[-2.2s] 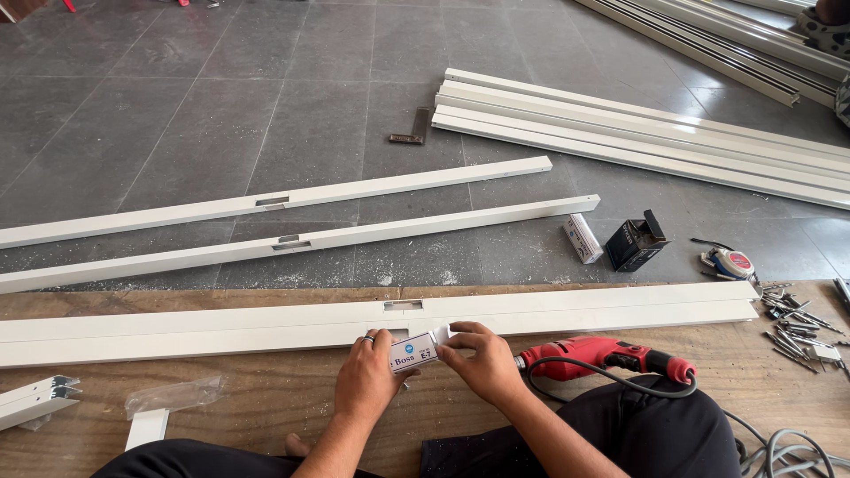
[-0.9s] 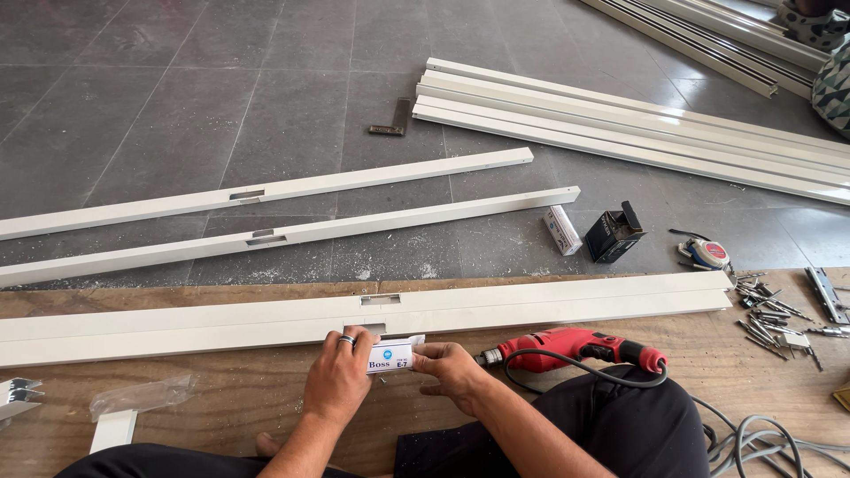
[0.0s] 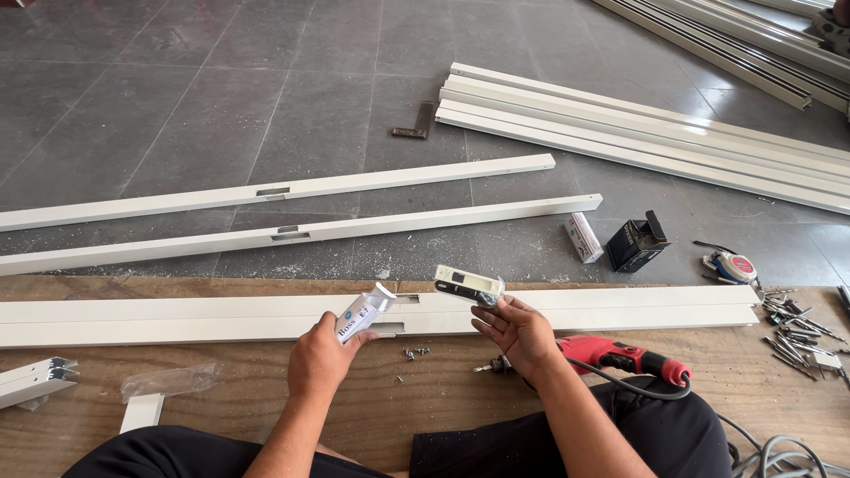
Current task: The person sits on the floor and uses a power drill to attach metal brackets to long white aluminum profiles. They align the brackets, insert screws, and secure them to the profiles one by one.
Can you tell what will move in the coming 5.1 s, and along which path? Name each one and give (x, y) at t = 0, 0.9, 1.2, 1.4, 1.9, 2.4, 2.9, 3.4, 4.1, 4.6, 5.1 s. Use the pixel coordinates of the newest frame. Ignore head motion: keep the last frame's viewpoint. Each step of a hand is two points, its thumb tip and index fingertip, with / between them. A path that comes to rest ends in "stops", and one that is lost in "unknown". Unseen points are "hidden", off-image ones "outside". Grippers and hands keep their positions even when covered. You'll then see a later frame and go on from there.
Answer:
small white Boss cardboard box: (361, 313) outside hidden hidden hidden hidden hidden hidden hidden hidden hidden
cream sliding window latch: (467, 280) (457, 285) (425, 302) (395, 344) (399, 356) (401, 345) (406, 349) (415, 348) (427, 347) (416, 351) (434, 362)
clear plastic sleeve: (467, 285) (446, 292) (415, 307) (384, 346) (393, 358) (405, 347) (408, 352) (413, 354) (410, 353) (394, 357) (335, 381)
left hand: (375, 334)/(339, 338) (92, 312)/(81, 310) (385, 338)/(367, 296) (417, 347)/(414, 338) (398, 367)/(388, 347) (392, 370)/(380, 346) (386, 376)/(386, 346) (413, 388)/(391, 348) (386, 358)/(393, 348) (394, 351)/(376, 353) (331, 359)/(329, 336)
right hand: (502, 301)/(488, 294) (489, 303)/(478, 297) (457, 324)/(442, 322) (426, 359)/(411, 362) (408, 367)/(412, 345) (432, 335)/(424, 345) (427, 346)/(427, 351) (436, 342)/(430, 349) (446, 327)/(437, 332) (435, 342)/(424, 342) (451, 364)/(449, 357)

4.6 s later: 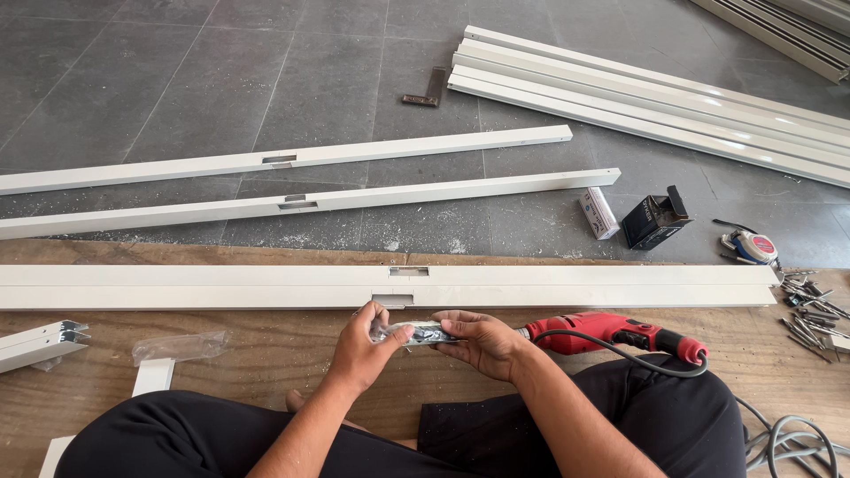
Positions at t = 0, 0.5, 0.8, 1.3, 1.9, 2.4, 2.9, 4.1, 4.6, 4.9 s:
cream sliding window latch: (425, 328) (442, 339) (448, 335) (450, 334) (444, 334) (438, 334) (445, 341) (396, 299) stops
cream sliding window latch: hidden (444, 355) (463, 359) (461, 366) (454, 358) stops
clear plastic sleeve: (405, 333) (344, 355) (341, 357) stops
black plastic latch pieces: hidden (436, 367) (444, 387) (451, 388) (405, 324) outside hidden hidden hidden hidden
left hand: (402, 328)/(384, 329) (339, 334)/(337, 311) (347, 344)/(336, 305) (441, 401)/(436, 375) (387, 320)/(414, 301) (5, 334)/(16, 335) (272, 325)/(258, 294) (380, 306)/(374, 294) stops
right hand: (445, 319)/(433, 319) (460, 341)/(457, 334) (465, 339)/(467, 325) (472, 356)/(471, 338) (426, 323)/(428, 308) (461, 337)/(452, 320) (463, 330)/(457, 327) (422, 304)/(419, 296) (422, 310)/(420, 301) (428, 303)/(418, 294)

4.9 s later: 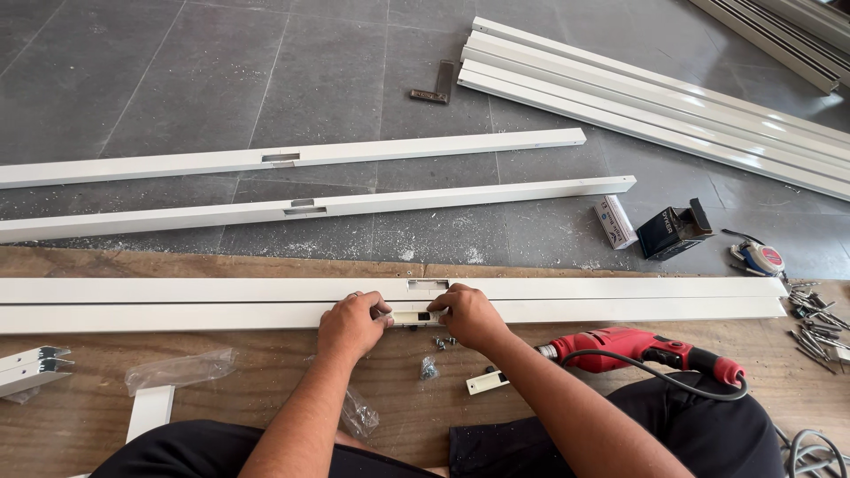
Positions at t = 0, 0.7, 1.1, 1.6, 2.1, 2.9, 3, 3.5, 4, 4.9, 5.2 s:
cream sliding window latch: (487, 381) (490, 379) (430, 283) (416, 279) (422, 281) (421, 286) (422, 288) stops
left hand: (392, 322)/(383, 313) (398, 303)/(384, 289) (405, 295)/(399, 281) (408, 289)/(397, 281) (404, 293)/(399, 284) (407, 288)/(399, 282) (407, 287)/(399, 286) (393, 287)/(387, 278) (304, 405)/(304, 400) (429, 372)/(426, 369) (413, 353)/(411, 345)
right hand: (443, 320)/(432, 311) (500, 380)/(489, 354) (445, 291)/(442, 283) (434, 288)/(431, 281) (439, 290)/(440, 283) (440, 295)/(437, 282) (442, 291)/(440, 282) (447, 285)/(464, 274) (425, 393)/(417, 367) (443, 369)/(437, 368) (435, 355)/(433, 360)

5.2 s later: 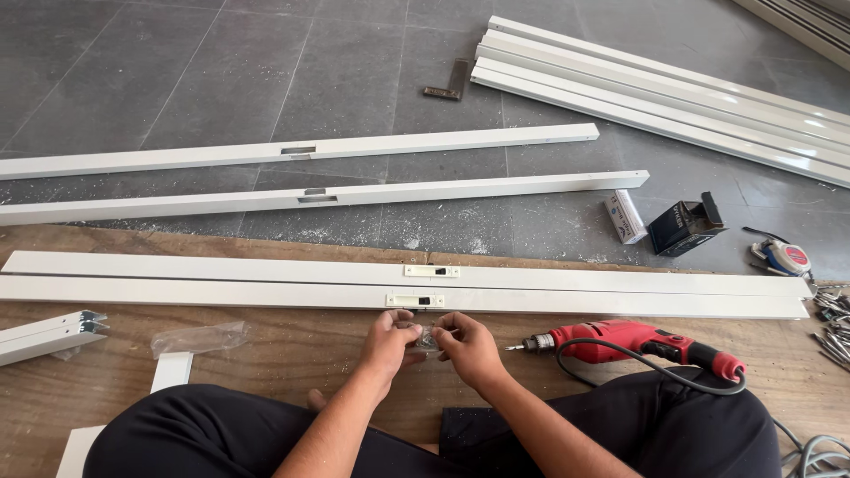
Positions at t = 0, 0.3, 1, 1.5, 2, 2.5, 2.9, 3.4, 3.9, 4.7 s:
small clear bag of screws: (425, 341) (429, 344) (418, 355) (418, 354) (465, 304) (545, 257) (434, 329) (419, 354) (428, 356) (435, 350)
left hand: (417, 327)/(415, 319) (429, 328)/(432, 334) (413, 333)/(421, 347) (412, 333)/(411, 345) (282, 300)/(306, 294) (309, 292)/(327, 292) (431, 324)/(436, 330) (414, 332)/(418, 340) (423, 344)/(422, 345) (432, 332)/(421, 338)
right hand: (436, 329)/(435, 334) (437, 334)/(440, 334) (427, 348)/(424, 342) (430, 351)/(431, 344) (482, 302)/(477, 306) (562, 264)/(556, 261) (445, 326)/(444, 328) (430, 353)/(427, 350) (446, 347)/(442, 356) (445, 343)/(443, 356)

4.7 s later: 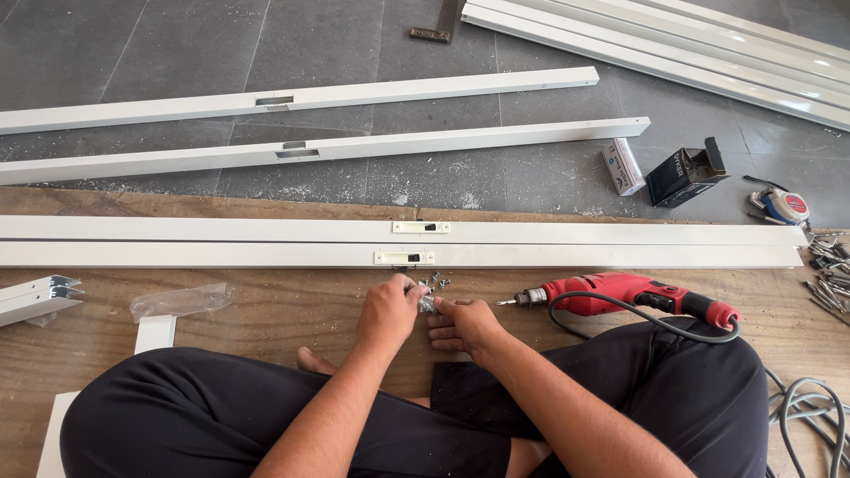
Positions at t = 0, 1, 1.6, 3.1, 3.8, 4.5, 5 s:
small clear bag of screws: (426, 304) (625, 193) (637, 204) stops
red corded power drill: (618, 289) (618, 289) (622, 282) (502, 238) (513, 236) (515, 216) (506, 164)
left hand: (424, 289)/(413, 295) (388, 271)/(386, 265) (424, 297)/(417, 294) (373, 253)/(380, 250) (362, 246)/(371, 243) (333, 217)/(353, 229) (415, 263)/(403, 259)
right hand: (437, 299)/(435, 312) (539, 233)/(545, 228) (620, 266)/(648, 284) (534, 280)/(518, 248) (530, 280)/(513, 246) (533, 254)/(509, 251) (572, 218)/(565, 211)

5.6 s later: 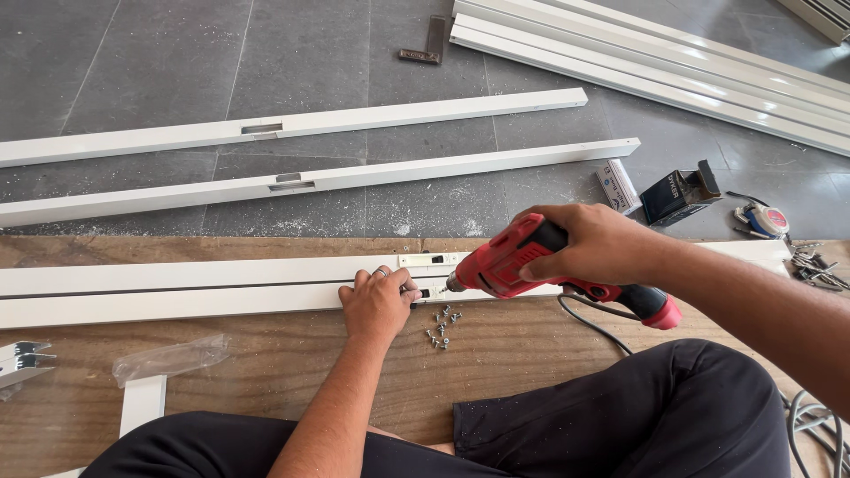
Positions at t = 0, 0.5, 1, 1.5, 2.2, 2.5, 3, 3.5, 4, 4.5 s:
red corded power drill: (521, 259) (473, 253) (467, 259) (459, 259) (458, 262) (456, 261) (458, 259) stops
left hand: (420, 297)/(408, 292) (418, 293)/(409, 290) (422, 288)/(419, 286) (422, 288)/(423, 285) (385, 288)/(382, 284) (382, 289)/(373, 291) (386, 294)/(378, 298) (386, 293)/(379, 296) (386, 293)/(378, 296) (393, 293)/(377, 297)
right hand: (518, 276)/(519, 233) (481, 281)/(471, 240) (488, 285)/(467, 241) (480, 283)/(458, 240) (478, 291)/(452, 247) (480, 286)/(455, 243) (481, 285)/(455, 245) (485, 284)/(455, 238) (485, 284)/(457, 241) (481, 282)/(465, 239)

